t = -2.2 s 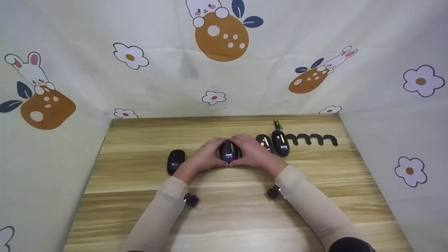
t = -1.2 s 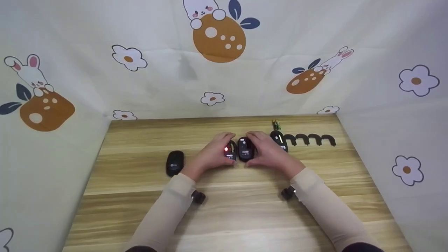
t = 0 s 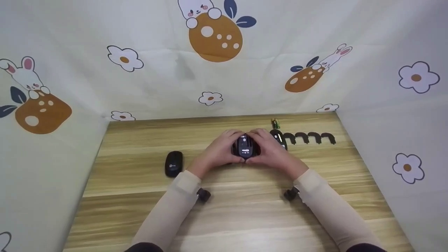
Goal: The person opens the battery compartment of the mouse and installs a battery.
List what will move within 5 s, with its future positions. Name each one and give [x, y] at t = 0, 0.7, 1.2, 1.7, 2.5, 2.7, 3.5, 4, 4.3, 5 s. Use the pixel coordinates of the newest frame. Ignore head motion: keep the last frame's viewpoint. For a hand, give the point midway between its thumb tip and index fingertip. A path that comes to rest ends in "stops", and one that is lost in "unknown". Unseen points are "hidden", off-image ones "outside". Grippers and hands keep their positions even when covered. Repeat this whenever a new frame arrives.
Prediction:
green and gold battery: [277, 124] [277, 124] [277, 124] [277, 124] [277, 124] [277, 124] [283, 119] [283, 115] [275, 120] [259, 133]
right hand: [243, 149] [242, 153] [242, 156] [263, 131] [275, 121] [274, 121] [279, 122] [277, 118] [271, 122] [254, 135]

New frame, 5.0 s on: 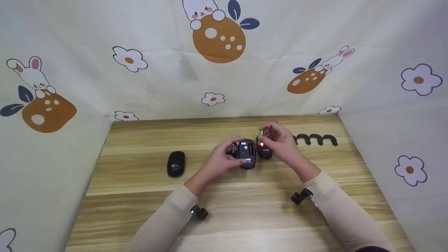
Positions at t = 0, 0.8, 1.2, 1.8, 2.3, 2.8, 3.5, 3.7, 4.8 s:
green and gold battery: [261, 134] [252, 146] [253, 150] [253, 151] [252, 148] stops
right hand: [256, 136] [248, 145] [248, 145] [249, 145] [245, 150] stops

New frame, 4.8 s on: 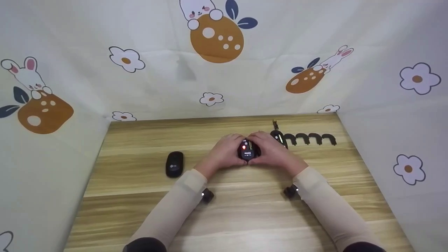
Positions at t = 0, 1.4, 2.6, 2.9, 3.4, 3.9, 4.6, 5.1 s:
black wireless mouse with white logo: [174, 165] [174, 165] [174, 165] [175, 164] [175, 164] [186, 166] [208, 171] [224, 174]
left hand: [244, 153] [222, 149] [169, 165] [170, 166] [172, 167] [183, 168] [203, 173] [220, 175]
right hand: [245, 152] [231, 158] [181, 165] [176, 166] [174, 167] [184, 169] [206, 174] [223, 176]

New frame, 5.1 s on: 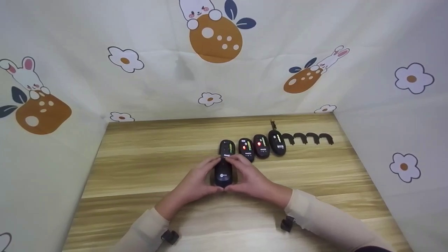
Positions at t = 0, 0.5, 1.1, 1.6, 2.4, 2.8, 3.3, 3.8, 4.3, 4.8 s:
black wireless mouse with white logo: [223, 173] [231, 174] [233, 172] [235, 171] [235, 174] [235, 175] [234, 178] stops
black curved battery cover: hidden hidden hidden hidden [235, 165] [234, 166] [234, 168] [237, 163] [256, 150] [279, 148]
left hand: [219, 175] [226, 176] [229, 177] [230, 176] [230, 169] [230, 169] [231, 171] stops
right hand: [222, 175] [230, 178] [232, 178] [235, 175] [234, 168] [234, 168] [233, 171] [235, 167] [255, 153] [278, 152]

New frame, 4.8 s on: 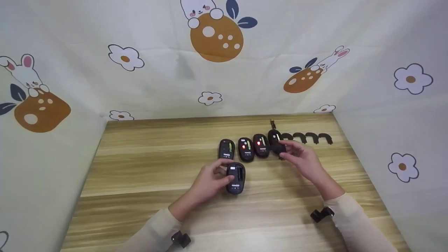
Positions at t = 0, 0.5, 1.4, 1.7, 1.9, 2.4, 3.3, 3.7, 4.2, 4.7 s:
black curved battery cover: [279, 148] [295, 146] [334, 138] [337, 135] [339, 135] [340, 136] stops
right hand: [277, 151] [295, 149] [333, 140] [338, 137] [340, 137] [342, 137] [340, 137] [338, 137] [328, 134] [304, 129]

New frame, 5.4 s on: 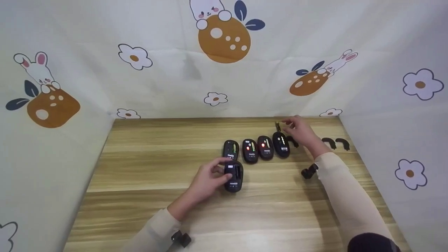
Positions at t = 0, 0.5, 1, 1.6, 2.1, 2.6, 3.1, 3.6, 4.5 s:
black and gold battery: [278, 127] [277, 126] [275, 123] [274, 121] [275, 115] [265, 129] [253, 144] [243, 155] [239, 164]
right hand: [280, 127] [273, 126] [271, 125] [270, 125] [271, 120] [262, 132] [251, 147] [240, 159] [236, 167]

